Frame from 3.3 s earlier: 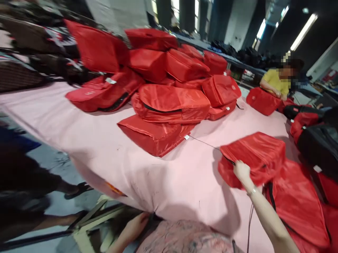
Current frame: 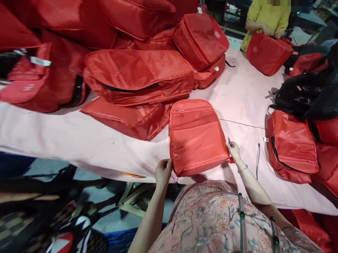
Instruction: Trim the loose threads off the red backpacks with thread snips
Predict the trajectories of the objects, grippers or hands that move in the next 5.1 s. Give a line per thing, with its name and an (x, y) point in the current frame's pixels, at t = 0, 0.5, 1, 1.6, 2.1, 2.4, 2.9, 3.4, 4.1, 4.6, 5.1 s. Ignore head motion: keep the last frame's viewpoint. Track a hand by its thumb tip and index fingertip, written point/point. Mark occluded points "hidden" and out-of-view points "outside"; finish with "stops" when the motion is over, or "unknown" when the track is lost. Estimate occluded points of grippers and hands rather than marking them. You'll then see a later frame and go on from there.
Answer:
red inside-out backpack: (197, 137) (197, 139) (216, 129) (219, 137) (220, 136) (219, 136) (207, 141) (210, 134) (210, 130) stops
black thread snips: (230, 143) (231, 142) (194, 153) (247, 152) (229, 163) (233, 162) (247, 140) (222, 154) (216, 159) (216, 161) (219, 165)
right hand: (227, 142)/(228, 147) (226, 143)/(225, 145) (198, 150)/(200, 152) (242, 153)/(243, 155) (226, 163)/(229, 172) (230, 163)/(232, 169) (241, 141)/(240, 141) (222, 155)/(222, 151) (210, 160)/(211, 163) (212, 162)/(211, 162) (217, 166)/(218, 164)

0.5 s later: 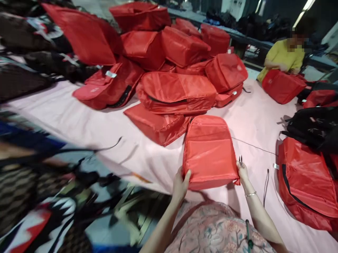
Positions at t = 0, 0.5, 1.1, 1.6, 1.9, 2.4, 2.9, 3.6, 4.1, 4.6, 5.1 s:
red inside-out backpack: (210, 153) (232, 146) (229, 154) (231, 154) (229, 154) (218, 157) (221, 150) (222, 146) stops
black thread snips: (241, 162) (211, 165) (256, 174) (238, 184) (241, 183) (257, 161) (231, 173) (224, 177) (224, 179) (226, 184) (225, 183)
right hand: (236, 162)/(234, 164) (215, 163)/(216, 165) (252, 174)/(252, 177) (235, 183)/(236, 193) (238, 184)/(239, 191) (252, 162)/(250, 161) (230, 174)/(230, 170) (217, 177)/(219, 181) (220, 180)/(219, 180) (225, 185)/(226, 183) (222, 182)/(224, 181)

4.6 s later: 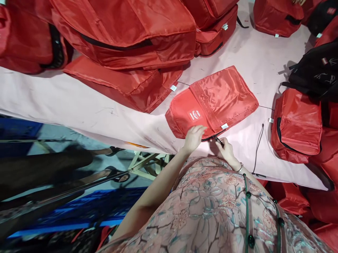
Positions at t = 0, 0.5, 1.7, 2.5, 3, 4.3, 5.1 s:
red inside-out backpack: (213, 103) (213, 104) (214, 103) (207, 106) (160, 98) (239, 92) (199, 112)
black thread snips: (219, 141) (218, 141) (216, 137) (191, 132) (230, 63) (266, 90) (216, 119)
left hand: (202, 133)/(205, 128) (206, 134)/(206, 135) (176, 144)/(172, 147) (175, 130)/(177, 132) (140, 35)/(159, 48) (262, 66)/(253, 78) (181, 35)/(176, 26)
right hand: (218, 142)/(219, 141) (215, 140)/(217, 139) (213, 137)/(214, 138) (195, 132)/(192, 129) (204, 73)/(211, 78) (278, 93)/(271, 93) (203, 122)/(210, 124)

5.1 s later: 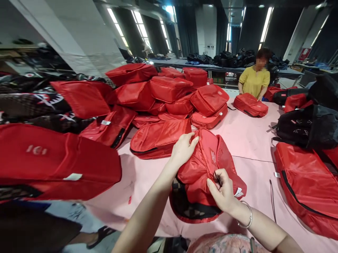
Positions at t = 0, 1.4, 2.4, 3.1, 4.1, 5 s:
red inside-out backpack: (207, 176) (233, 169) (230, 167) (234, 160) (231, 160) (211, 176)
black thread snips: (218, 179) (234, 127) (247, 129) (277, 158) (275, 172) (240, 168)
left hand: (198, 138)/(196, 132) (222, 127)/(222, 130) (210, 124)/(211, 130) (204, 150)/(206, 148) (202, 164)/(203, 167) unknown
right hand: (210, 183)/(214, 183) (234, 128)/(235, 130) (245, 133)/(246, 129) (270, 156)/(269, 158) (269, 168)/(271, 175) (236, 171)/(236, 170)

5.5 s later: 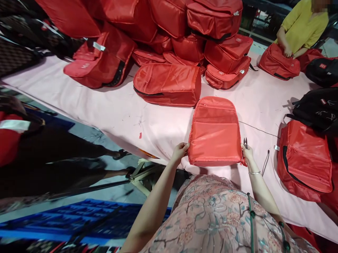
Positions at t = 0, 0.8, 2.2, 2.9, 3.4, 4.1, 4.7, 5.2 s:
red inside-out backpack: (215, 133) (216, 131) (206, 140) (204, 142) (205, 135) (205, 137) (215, 147) (214, 146)
black thread snips: (246, 143) (248, 149) (234, 154) (231, 156) (224, 159) (231, 157) (209, 145) (207, 143)
left hand: (191, 143)/(189, 147) (192, 151)/(189, 155) (202, 156)/(204, 158) (197, 158)/(201, 151) unknown
right hand: (241, 143)/(240, 145) (243, 149)/(245, 155) (232, 152)/(232, 151) (228, 156)/(225, 152) (225, 161)/(222, 159) (227, 156)/(226, 156) (209, 146)/(211, 144) (209, 145)/(210, 143)

